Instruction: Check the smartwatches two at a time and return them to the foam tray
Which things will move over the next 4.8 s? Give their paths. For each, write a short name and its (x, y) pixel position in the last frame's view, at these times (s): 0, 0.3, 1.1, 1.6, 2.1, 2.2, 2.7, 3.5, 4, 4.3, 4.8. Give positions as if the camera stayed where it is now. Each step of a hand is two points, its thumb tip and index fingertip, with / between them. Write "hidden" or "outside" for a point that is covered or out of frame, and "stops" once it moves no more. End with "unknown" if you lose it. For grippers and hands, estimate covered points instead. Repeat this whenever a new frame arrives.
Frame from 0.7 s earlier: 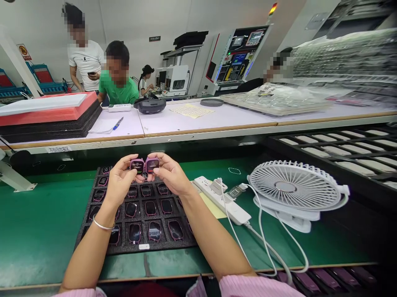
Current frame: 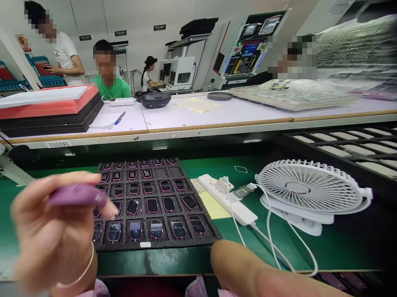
purple smartwatch: (131, 163) (128, 163) (129, 161) (131, 160) (130, 160) (131, 160) (132, 159) (134, 161) (136, 163) (136, 163) (132, 147)
purple smartwatch: (174, 167) (184, 169) (154, 160) (168, 160) (187, 160) (158, 157) (149, 160) (151, 160) (153, 162) (152, 162) (150, 146)

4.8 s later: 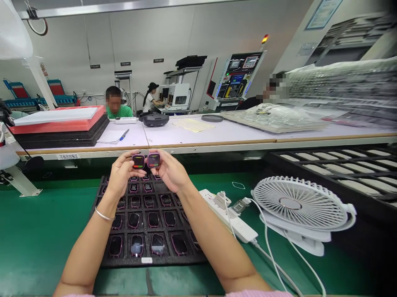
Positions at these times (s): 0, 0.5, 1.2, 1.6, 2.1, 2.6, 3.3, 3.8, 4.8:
purple smartwatch: (138, 161) (140, 176) (147, 187) (147, 188) (154, 183) (164, 183) (163, 187) stops
purple smartwatch: (153, 160) (158, 177) (162, 187) (162, 190) (176, 189) (185, 188) (182, 187) (175, 186) (171, 186)
purple smartwatch: (101, 203) (101, 203) (101, 203) (101, 203) (101, 203) (101, 203) (101, 203) (101, 203) (122, 181)
purple smartwatch: hidden hidden hidden hidden (120, 202) (120, 202) (120, 202) (120, 202) (133, 186)
left hand: (136, 162)/(138, 152) (139, 172)/(141, 166) (146, 187)/(147, 178) (154, 191)/(148, 183) (155, 193)/(155, 177) (166, 189)/(165, 179) (157, 188)/(153, 177) (101, 207)/(98, 201) (128, 186)/(127, 176)
right hand: (158, 151)/(150, 153) (155, 175)/(153, 170) (160, 190)/(158, 180) (162, 188)/(156, 182) (172, 184)/(171, 182) (187, 186)/(181, 181) (184, 186)/(177, 180) (177, 192)/(171, 181) (126, 192)/(127, 188)

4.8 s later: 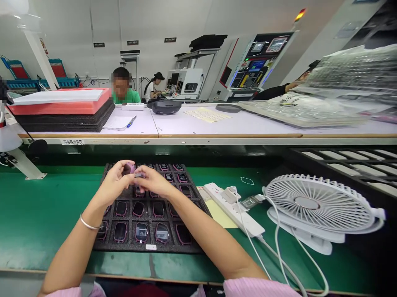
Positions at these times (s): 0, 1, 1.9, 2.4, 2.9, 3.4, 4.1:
purple smartwatch: (128, 169) (142, 166) stops
purple smartwatch: (139, 175) (159, 167) stops
left hand: (136, 175)/(134, 164) (151, 170)/(147, 156) stops
right hand: (131, 180)/(133, 177) (165, 170)/(156, 157) stops

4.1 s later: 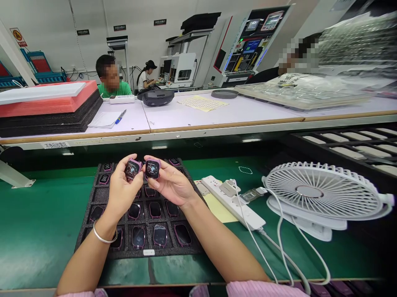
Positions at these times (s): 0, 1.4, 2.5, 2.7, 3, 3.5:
purple smartwatch: (133, 169) (138, 167) (140, 168) stops
left hand: (143, 172)/(136, 156) (135, 162)/(137, 157) (143, 170)/(140, 159) (143, 170)/(140, 159) (144, 174)/(140, 159) (139, 168)/(141, 161)
right hand: (157, 170)/(146, 157) (157, 163)/(151, 156) (154, 172)/(152, 158) (154, 172)/(152, 158) (152, 176)/(152, 158) (153, 168)/(153, 160)

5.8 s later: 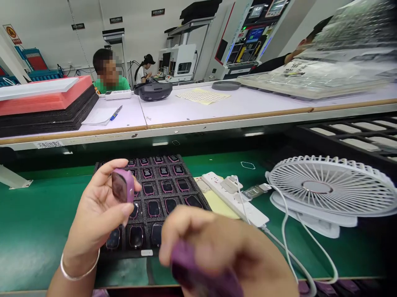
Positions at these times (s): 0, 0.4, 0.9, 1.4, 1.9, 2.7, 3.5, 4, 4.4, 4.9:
purple smartwatch: (123, 186) (127, 167) (132, 168) (128, 160) (126, 160) (126, 160) (127, 161) (130, 165) stops
left hand: (137, 202)/(126, 163) (139, 173)/(127, 152) (143, 175)/(132, 154) (135, 169)/(124, 144) (128, 168)/(123, 144) (134, 169)/(124, 145) (135, 170)/(125, 147) (133, 168)/(130, 151) stops

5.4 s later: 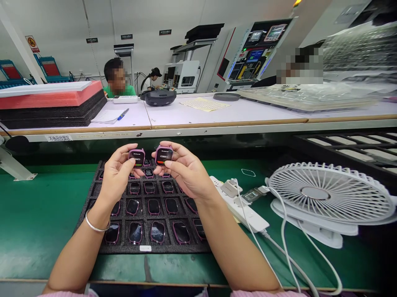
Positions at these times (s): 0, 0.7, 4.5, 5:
purple smartwatch: (136, 158) (142, 165) (145, 248) (136, 206)
purple smartwatch: (164, 155) (160, 154) (151, 195) (162, 178)
left hand: (136, 158)/(137, 146) (156, 183)/(149, 154) outside/(176, 257) (146, 253)/(151, 194)
right hand: (163, 162)/(159, 144) (165, 154)/(159, 142) (152, 206)/(140, 192) (172, 178)/(156, 166)

